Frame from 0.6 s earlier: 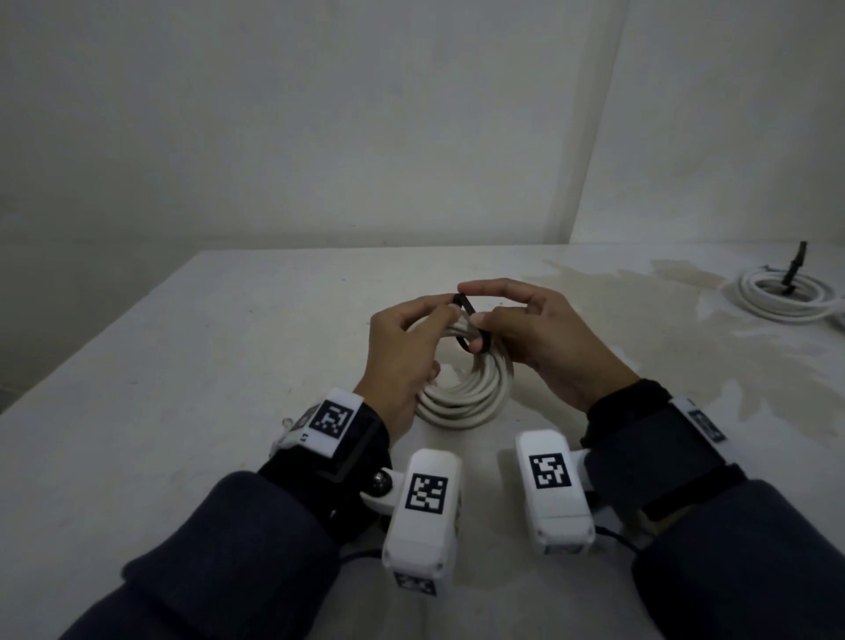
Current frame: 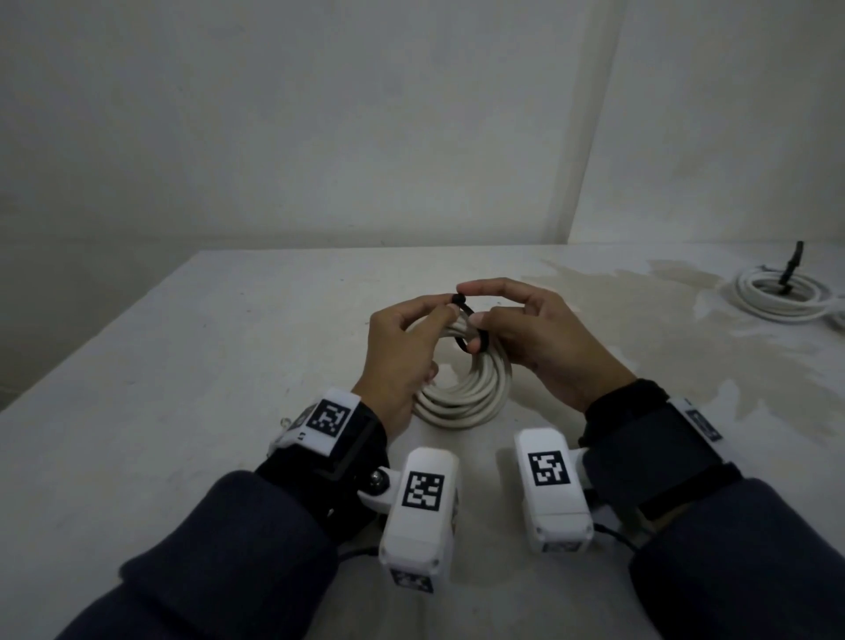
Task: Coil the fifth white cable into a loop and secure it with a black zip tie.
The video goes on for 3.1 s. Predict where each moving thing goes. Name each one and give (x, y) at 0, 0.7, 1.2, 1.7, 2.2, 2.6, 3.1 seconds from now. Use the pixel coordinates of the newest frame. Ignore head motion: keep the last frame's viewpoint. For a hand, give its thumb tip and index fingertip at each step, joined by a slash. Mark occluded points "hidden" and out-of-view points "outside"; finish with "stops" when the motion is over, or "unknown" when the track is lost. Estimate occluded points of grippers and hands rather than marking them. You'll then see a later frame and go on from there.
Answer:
coiled white cable: (462, 383) (463, 383) (463, 383) (468, 382) (468, 378) (483, 386) (499, 387)
black zip tie: (470, 325) (471, 325) (471, 326) (478, 323) (471, 320) (491, 318) (508, 311)
left hand: (449, 308)/(462, 301) (449, 307)/(462, 299) (450, 307)/(465, 302) (464, 309)/(482, 311) (459, 304)/(477, 303) (476, 306)/(494, 322) (490, 314)/(510, 336)
right hand: (469, 319)/(455, 291) (474, 324)/(457, 294) (471, 320)/(458, 294) (480, 300)/(478, 300) (474, 293)/(476, 297) (496, 288)/(495, 296) (510, 284)/(518, 295)

